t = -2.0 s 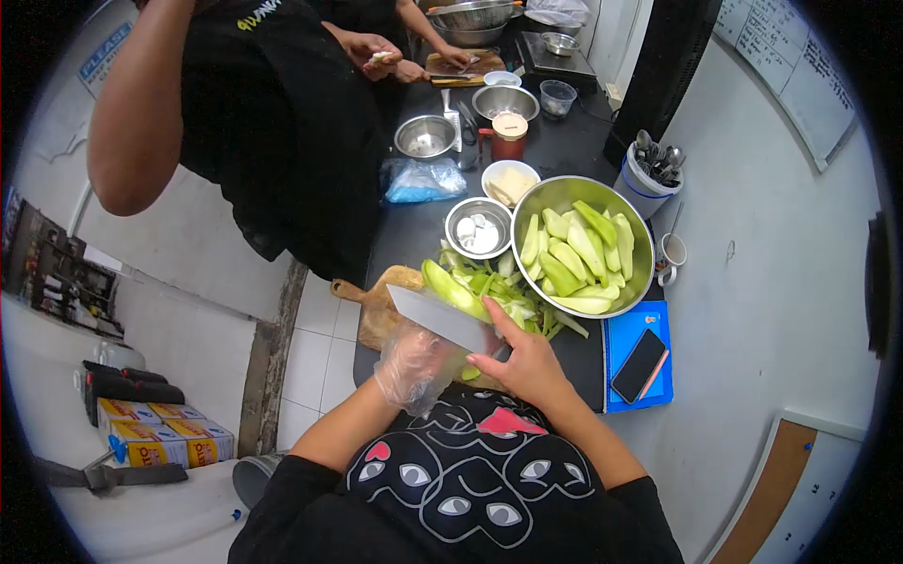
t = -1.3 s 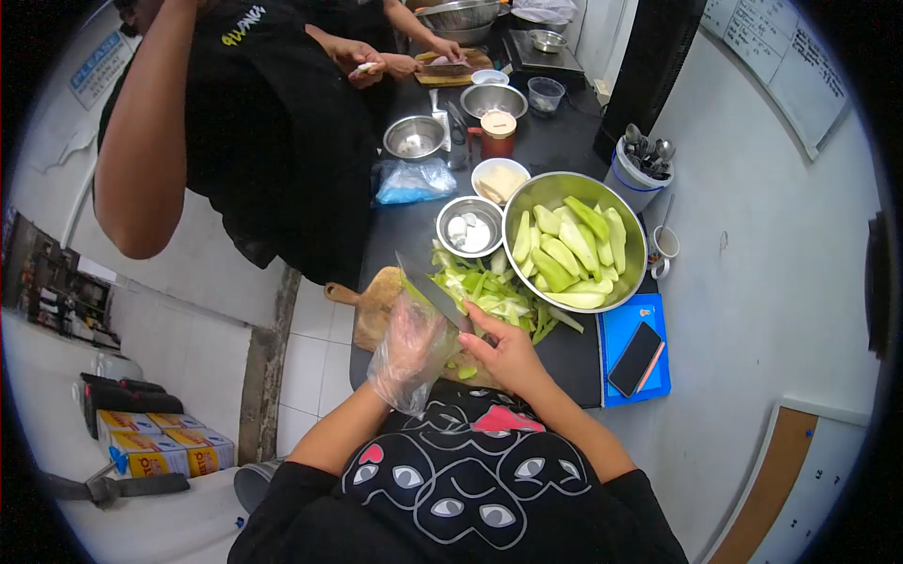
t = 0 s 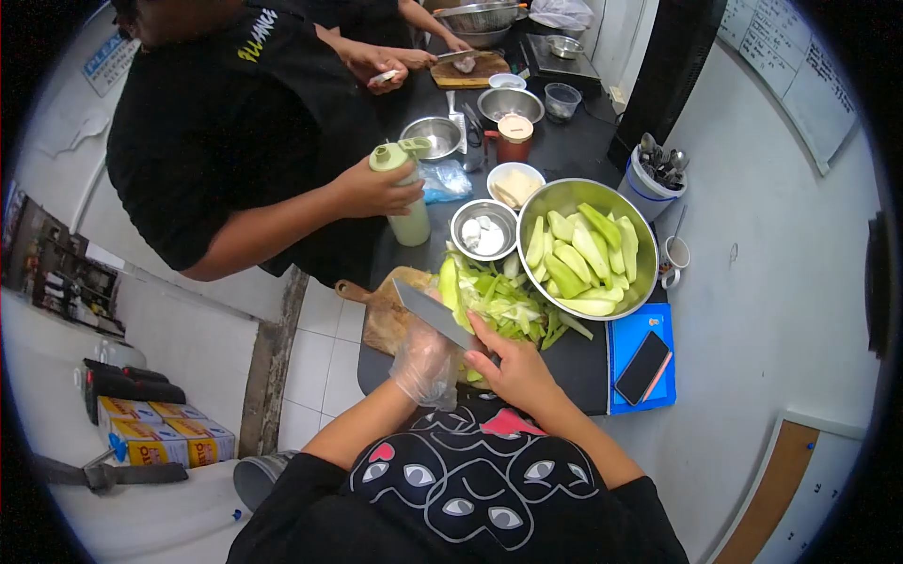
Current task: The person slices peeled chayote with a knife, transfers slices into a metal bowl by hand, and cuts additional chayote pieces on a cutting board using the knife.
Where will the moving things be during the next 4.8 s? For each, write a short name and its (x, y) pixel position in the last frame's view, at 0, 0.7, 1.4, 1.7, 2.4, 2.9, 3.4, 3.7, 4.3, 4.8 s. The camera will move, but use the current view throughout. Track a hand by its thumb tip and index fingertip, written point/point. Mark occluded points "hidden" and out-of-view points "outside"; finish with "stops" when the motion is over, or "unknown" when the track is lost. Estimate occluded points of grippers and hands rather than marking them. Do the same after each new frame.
large kitchen knife: (446, 323) (445, 326) (447, 318) (451, 297) (450, 311) (482, 294) (448, 318) (448, 309) (480, 329) (483, 323)
peeled chayote piece: (450, 288) (452, 288) (466, 304) (465, 319) (454, 331) (457, 312) (440, 330) (444, 331) (462, 335) (473, 346)
left hand: (456, 315)/(457, 307) (455, 312)/(456, 300) (481, 359)/(474, 313) (484, 340)/(469, 306) (468, 343)/(464, 318) (461, 340)/(457, 301) (456, 341)/(455, 314) (458, 346)/(457, 314) (460, 351)/(464, 326) (466, 364)/(471, 338)
right hand: (466, 358)/(470, 311) (473, 364)/(477, 317) (472, 356)/(484, 303) (469, 340)/(480, 296) (476, 347)/(481, 301) (497, 330)/(501, 290) (479, 353)/(481, 289) (474, 342)/(479, 292) (476, 325)/(474, 336) (481, 320)/(474, 329)

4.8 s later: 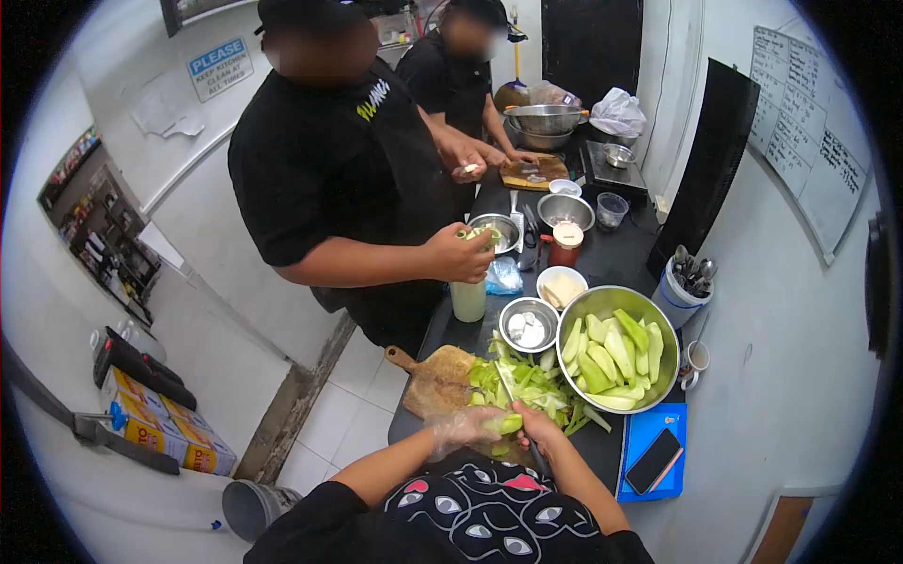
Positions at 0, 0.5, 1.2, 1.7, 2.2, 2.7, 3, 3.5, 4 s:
large kitchen knife: (515, 405) (507, 391) (519, 374) (525, 377) (547, 385) (534, 373) (520, 372) (505, 374) (496, 371)
peeled chayote piece: (504, 423) (496, 422) (481, 387) (499, 394) (485, 368) (487, 339) (495, 333) (502, 341) (508, 343)
left hand: (495, 438)/(502, 416) (489, 435)/(500, 419) (443, 363)/(489, 364) (473, 363)/(504, 367) (461, 351)/(484, 349) (450, 316)/(488, 314) (469, 314)/(497, 314) (474, 320)/(499, 322) (479, 322)/(505, 324)
right hand: (514, 402)/(506, 409) (501, 420)/(497, 410) (500, 401)/(505, 382) (512, 397)/(511, 393) (521, 408)/(551, 379) (539, 407)/(541, 386) (534, 409)/(547, 382) (519, 410)/(541, 363) (515, 417)/(537, 356)

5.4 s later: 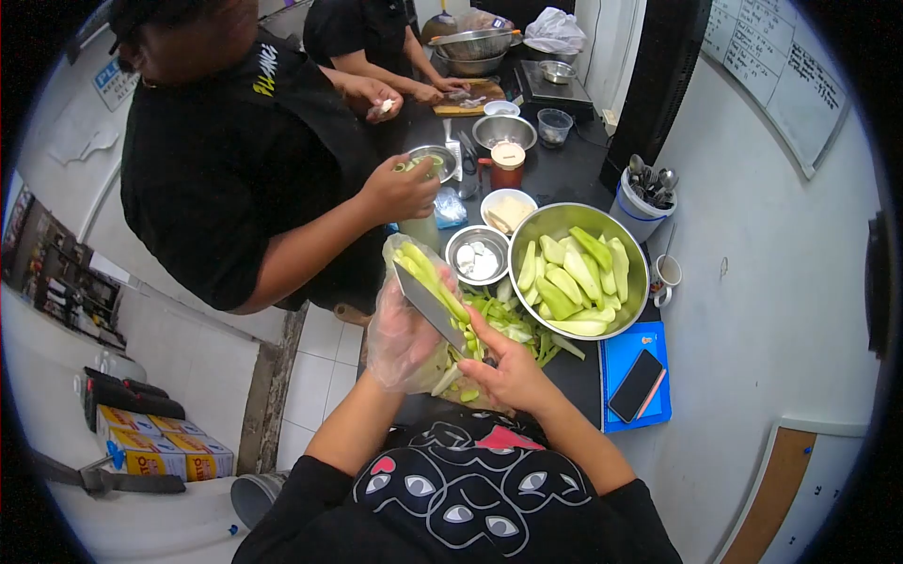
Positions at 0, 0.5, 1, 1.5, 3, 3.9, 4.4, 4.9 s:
large kitchen knife: (439, 314) (440, 304) (481, 291) (479, 296) (477, 318) (475, 320) (470, 324) (467, 328)
left hand: (398, 269)/(425, 261) (397, 275)/(423, 269) (397, 257)/(431, 259) (412, 257)/(441, 252) (387, 246)/(409, 247) (399, 237)/(419, 241) stops
right hand: (457, 366)/(466, 310) (458, 348)/(474, 292) (497, 314)/(486, 321) (495, 323)/(492, 285) (502, 355)/(493, 312) (505, 354)/(493, 310) (501, 356)/(487, 314) (496, 361)/(484, 317)

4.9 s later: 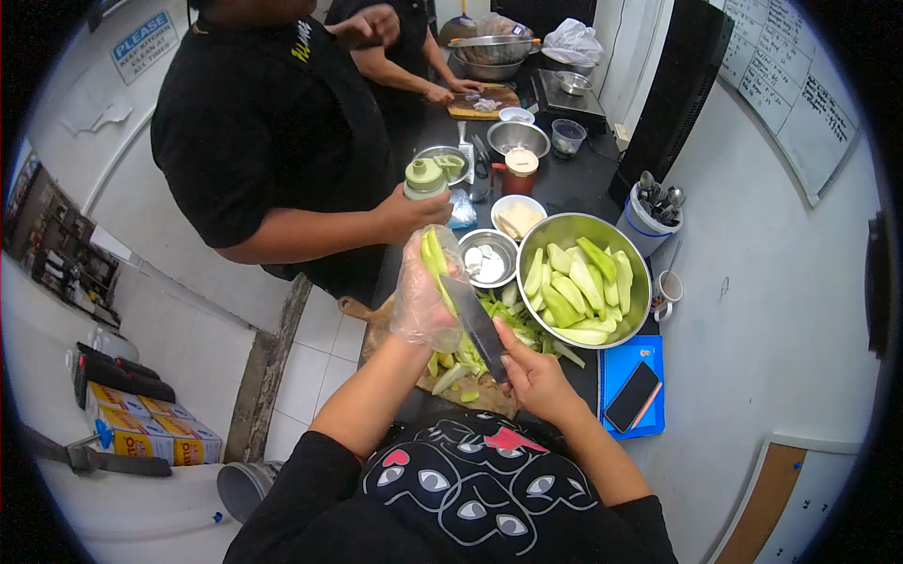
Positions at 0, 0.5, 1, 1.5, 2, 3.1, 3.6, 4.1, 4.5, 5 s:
large kitchen knife: (478, 329) (492, 327) (487, 321) (490, 325) (493, 319) (492, 341) (500, 314) stops
peeled chayote piece: (439, 271) (431, 269) (439, 271) (444, 274) (442, 273) (453, 283) (462, 284) stops
left hand: (419, 231)/(441, 244) (406, 234)/(428, 244) (412, 241)/(434, 246) (423, 242)/(442, 250) (419, 243)/(440, 252) (436, 258)/(455, 262) (439, 259)/(462, 255) (441, 255)/(471, 252) (444, 260)/(475, 255) (435, 261)/(465, 256)
right hand: (505, 362)/(496, 319) (520, 365)/(507, 325) (509, 363)/(507, 317) (512, 363)/(508, 321) (522, 363)/(513, 323) (525, 372)/(510, 334) (522, 358)/(520, 314) (519, 353)/(520, 308) (511, 351)/(514, 304) (519, 360)/(511, 325)

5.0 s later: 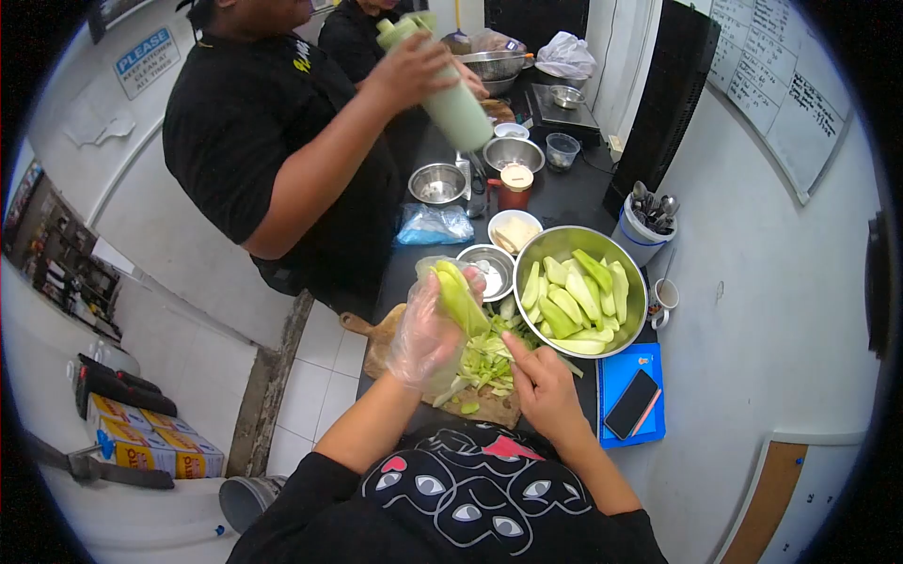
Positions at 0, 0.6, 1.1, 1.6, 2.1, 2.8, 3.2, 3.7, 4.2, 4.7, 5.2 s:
large kitchen knife: (494, 321) (483, 327) (474, 326) (478, 309) (478, 318) (475, 318) (501, 330) (498, 331) (497, 331) (500, 317) (506, 333)
peeled chayote piece: (459, 298) (457, 285) (447, 280) (448, 295) (448, 282) (439, 277) (453, 299) (451, 298) (447, 300) (470, 324) (456, 303)
left hand: (432, 276)/(461, 270) (435, 271)/(455, 263) (431, 275)/(449, 265) (440, 284)/(456, 272) (435, 268)/(453, 258) (444, 285)/(452, 262) (447, 292)/(456, 273) (446, 287)/(455, 266) (452, 309)/(458, 280) (470, 328)/(475, 310) (456, 312)/(464, 285)
right hand: (515, 369)/(506, 336) (508, 377)/(496, 346) (501, 376)/(488, 343) (500, 366)/(493, 333) (510, 370)/(499, 339) (506, 372)/(495, 339) (524, 367)/(517, 329) (523, 368)/(514, 331) (522, 366)/(513, 328) (519, 351)/(512, 313) (530, 373)/(524, 333)

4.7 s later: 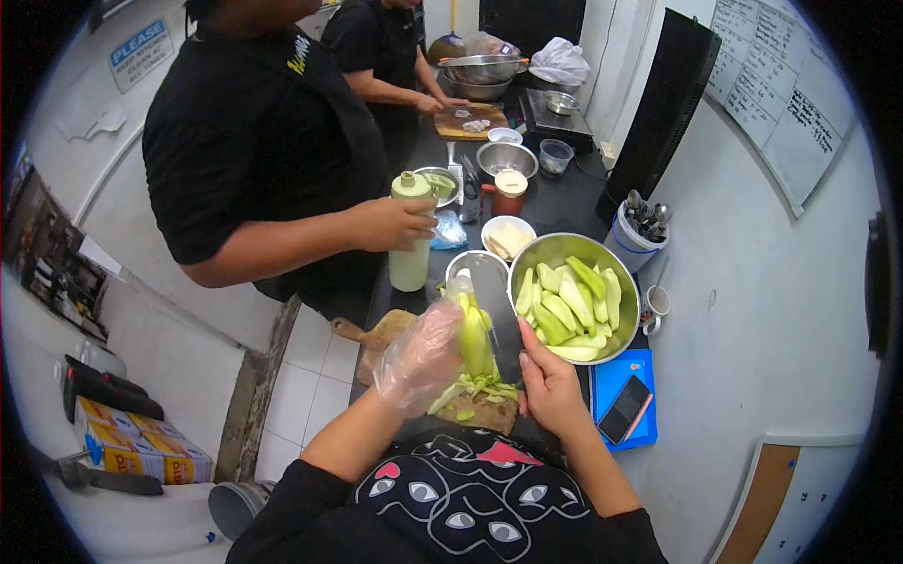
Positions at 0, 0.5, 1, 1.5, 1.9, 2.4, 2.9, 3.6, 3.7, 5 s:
large kitchen knife: (502, 327) (509, 343) (506, 345) (504, 347) (496, 340) (502, 341) (490, 351) (493, 361) (485, 356) (470, 374)
peeled chayote piece: (473, 334) (459, 313) (461, 312) (452, 316) (460, 329) (453, 312) (454, 314) (449, 334) (457, 333) (430, 369)
left hand: (472, 339)/(478, 320) (458, 322)/(467, 295) (455, 305)/(466, 293) (447, 294)/(465, 293) (457, 315)/(471, 312) (450, 302)/(462, 291) (454, 297)/(467, 292) (441, 306)/(458, 312) (449, 307)/(469, 314) (428, 335)/(446, 339)
right hand: (521, 361)/(515, 323) (532, 383)/(527, 343) (534, 385)/(526, 349) (532, 387)/(527, 346) (517, 373)/(512, 334) (524, 381)/(521, 343) (513, 389)/(509, 350) (522, 397)/(510, 366) (514, 398)/(501, 367) (495, 415)/(491, 391)

